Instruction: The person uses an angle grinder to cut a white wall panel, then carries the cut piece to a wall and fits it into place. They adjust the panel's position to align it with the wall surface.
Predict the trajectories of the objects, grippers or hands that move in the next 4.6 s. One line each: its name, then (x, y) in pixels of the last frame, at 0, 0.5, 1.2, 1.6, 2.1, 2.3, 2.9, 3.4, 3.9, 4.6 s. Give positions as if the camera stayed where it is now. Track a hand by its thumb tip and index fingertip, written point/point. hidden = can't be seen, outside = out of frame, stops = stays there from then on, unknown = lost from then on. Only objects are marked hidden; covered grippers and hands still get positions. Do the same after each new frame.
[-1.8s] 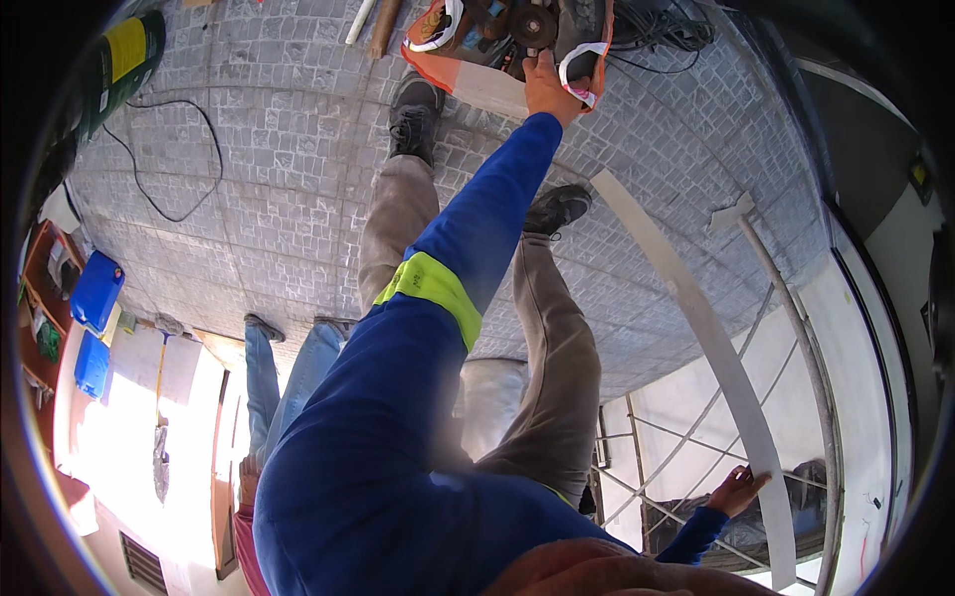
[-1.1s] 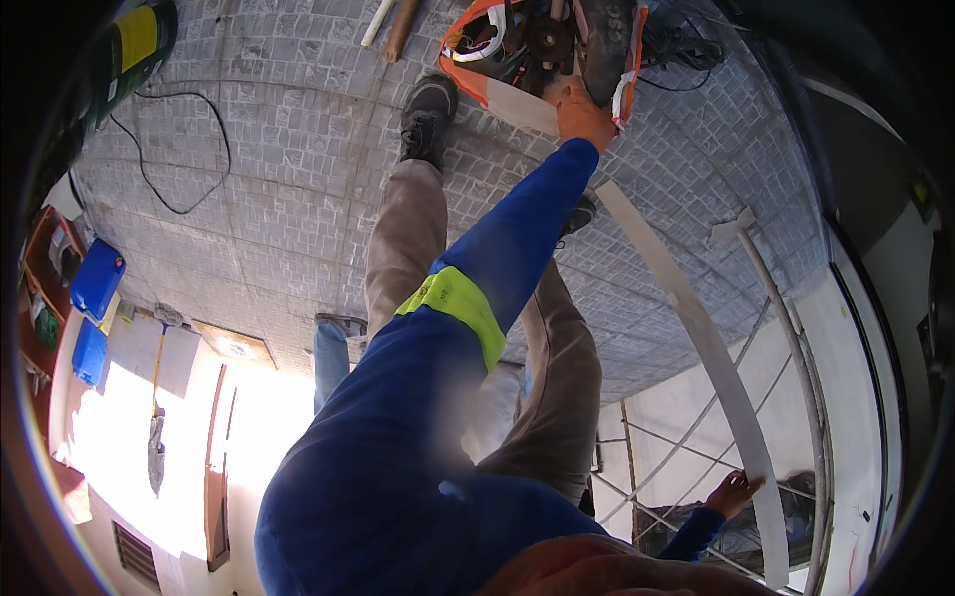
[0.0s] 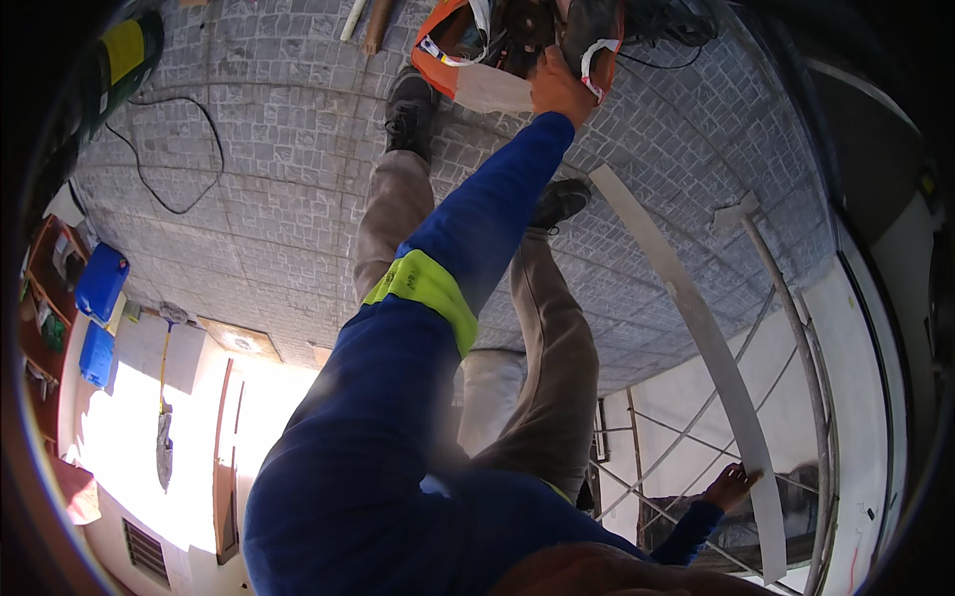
long white panel strip: (712, 343) (705, 342) (708, 364) (701, 353) (703, 342) (721, 374) (691, 486) (703, 457) (627, 493) (531, 544)
orange and white tool bag: (510, 57) (513, 54) (498, 54) (487, 47) (477, 50) (500, 30) stops
dark gray pouch: (588, 30) (586, 32) (523, 57) (522, 41) (539, 25) (539, 25) (539, 25) (539, 25) (539, 25) hidden
left hand: (594, 87)/(557, 56) (583, 77)/(552, 55) (499, 87)/(471, 65) (507, 55)/(479, 52) (527, 73)/(513, 53) (502, 124)/(495, 99) (375, 320)/(369, 272) (431, 334)/(450, 303) (409, 308)/(423, 264) (445, 324)/(458, 281)
right hand: (758, 474)/(757, 461) (738, 467)/(753, 463) (750, 477)/(749, 464) (746, 472)/(744, 459) (754, 471)/(754, 457) (754, 469)/(753, 458) (695, 472)/(696, 458) (695, 461)/(700, 445) (624, 492)/(633, 483) (519, 546)/(517, 534)

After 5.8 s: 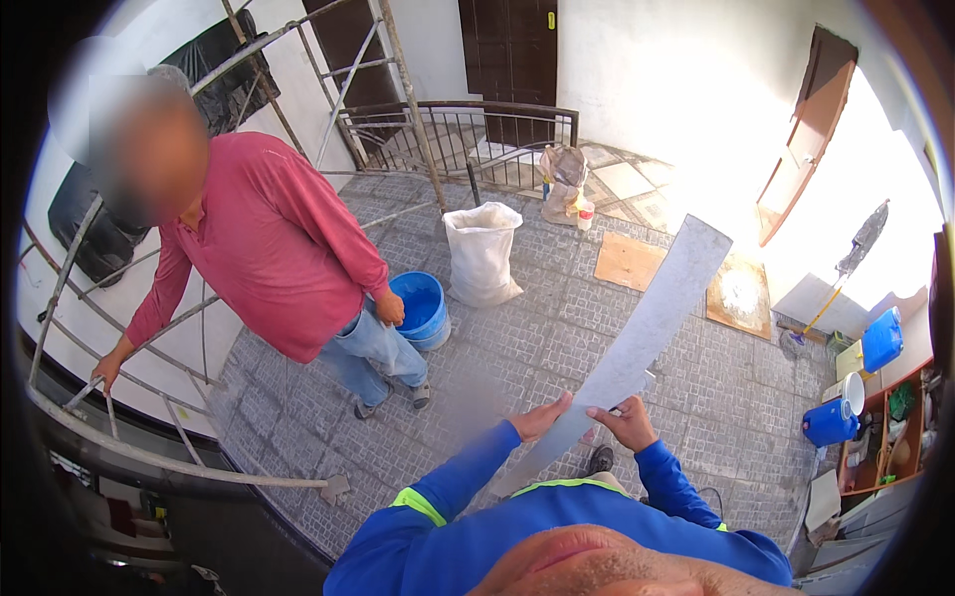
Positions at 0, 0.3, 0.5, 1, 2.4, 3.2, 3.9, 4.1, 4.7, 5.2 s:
long white panel strip: (615, 375) (666, 327) (670, 291) (602, 222) (517, 223) (559, 338) (694, 401) (735, 426) (827, 488) (852, 534)
small white panel offcut: (639, 384) (692, 337) (715, 294) (682, 280) hidden (596, 324) hidden hidden hidden hidden
left hand: (566, 395)/(586, 418) (615, 349)/(627, 370) (620, 316)/(630, 340) (582, 243)/(598, 265) (570, 242)/(568, 230) (705, 320)/(696, 315) (784, 346)/(771, 348) (796, 351)/(786, 354) (798, 338)/(792, 336) (822, 425)/(817, 427)
right hand: (591, 412)/(590, 405) (662, 355)/(656, 358) (702, 307)/(695, 310) (680, 297)/(697, 264) (595, 264)/(585, 262) (600, 310)/(594, 315) (694, 350)/(687, 355) (727, 368)/(719, 373) (805, 462)/(796, 467) (843, 511)/(836, 516)

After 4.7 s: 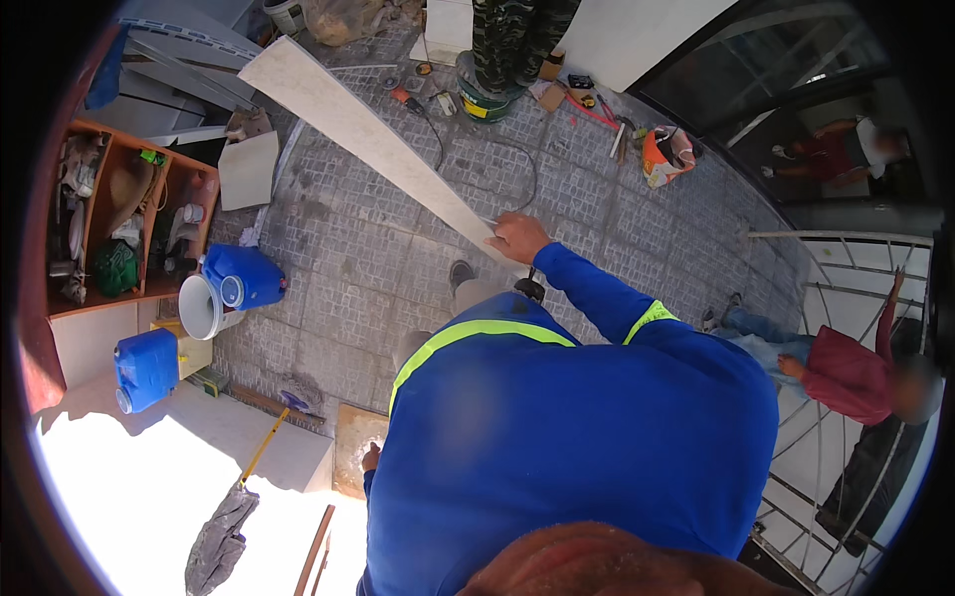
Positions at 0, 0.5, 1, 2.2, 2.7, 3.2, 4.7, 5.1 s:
long white panel strip: (410, 176) (321, 67) outside outside outside outside outside outside
left hand: (374, 420)/(379, 421) (318, 284)/(320, 282) (202, 189)/(207, 193) (270, 30)/(271, 36) (299, 10)/(298, 25) outside outside outside
right hand: (489, 243)/(501, 239) (356, 119)/(369, 118) (337, 15)/(344, 12) outside outside unknown

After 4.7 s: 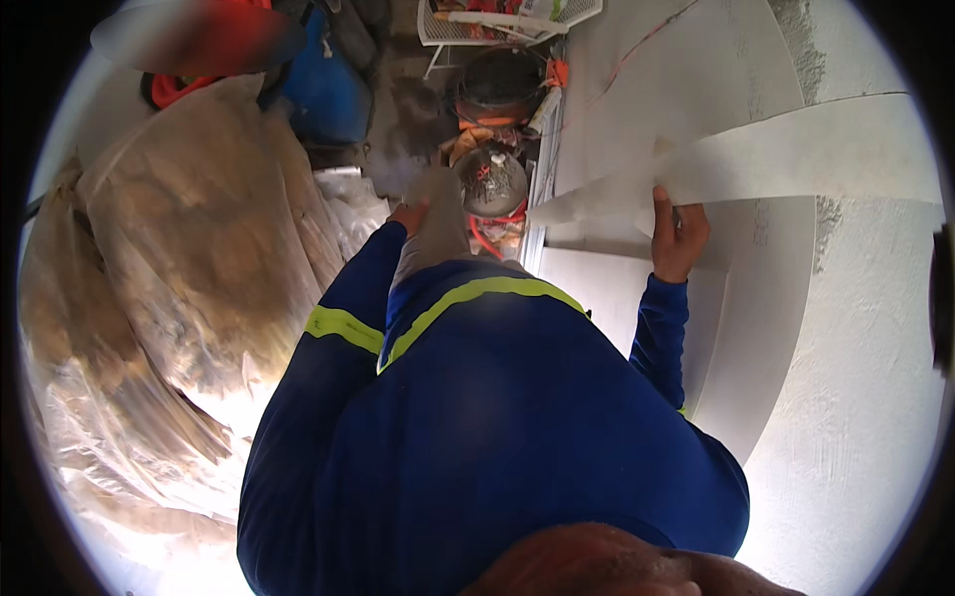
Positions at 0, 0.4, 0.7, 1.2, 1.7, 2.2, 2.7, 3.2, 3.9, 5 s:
long white panel strip: (701, 171) (692, 109) outside outside outside outside outside outside outside outside
small white panel offcut: (657, 186) (649, 97) outside outside outside outside hidden outside outside outside
left hand: (433, 202)/(407, 206) (415, 137)/(399, 148) (400, 77)/(391, 85) (387, 37)/(381, 47) (393, 4)/(392, 13) (377, 9)/(374, 18) (373, 7)/(366, 17) outside outside (427, 15)/(429, 18)
right hand: (659, 192)/(666, 180) (645, 114)/(649, 106) outside outside outside outside unknown

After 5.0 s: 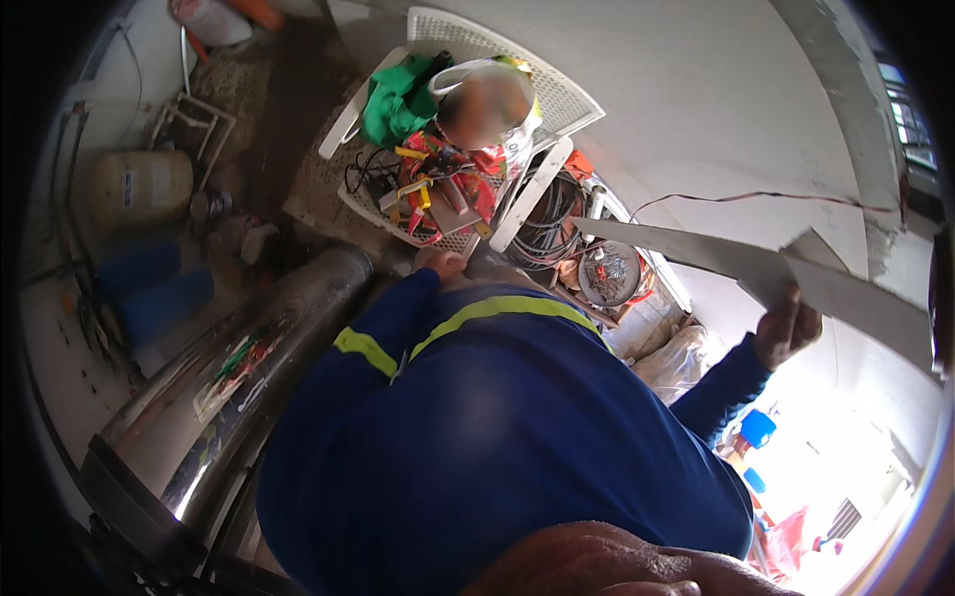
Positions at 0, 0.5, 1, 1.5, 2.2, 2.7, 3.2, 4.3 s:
long white panel strip: (754, 268) (714, 181) (603, 15) (146, 49) (67, 189) (118, 186) (83, 225) (59, 207)
small white panel offcut: (791, 265) (714, 178) (624, 113) (464, 46) hidden hidden hidden hidden
left hand: (464, 262)/(459, 256) (355, 123)/(360, 107) (690, 154)/outside (311, 33)/(134, 54) unknown
right hand: (796, 290)/(798, 274) (721, 189)/(721, 186) (603, 130)/(623, 139) (474, 122)/(463, 82) unknown

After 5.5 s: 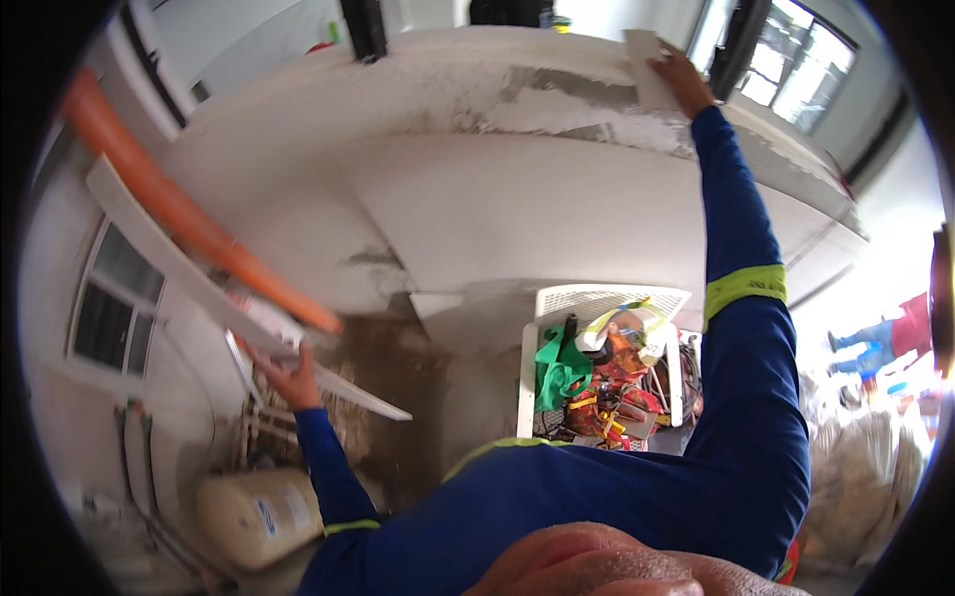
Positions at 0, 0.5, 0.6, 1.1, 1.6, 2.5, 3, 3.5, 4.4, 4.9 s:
long white panel strip: (246, 328) (227, 320) (240, 298) (260, 273) (213, 296) (157, 410) (139, 428) (116, 434) (65, 362) hidden
small white panel offcut: (651, 69) (650, 59) (599, 34) (450, 50) hidden hidden hidden hidden hidden hidden
left hand: (301, 344)/(245, 339) (278, 339)/(229, 332) (284, 323)/(239, 315) (292, 296)/(256, 285) (257, 318)/(220, 313) (153, 402)/(134, 404) (104, 441)/(100, 428) unknown
right hand: (647, 62)/(652, 42) (649, 46)/(648, 25) (603, 27)/(597, 2) (443, 67)/(445, 34) (452, 61)/(448, 42) (290, 309)/(278, 297) (240, 413)/(222, 388) (253, 392)/(234, 390) (101, 261)/(94, 268) (71, 169)/(70, 163)

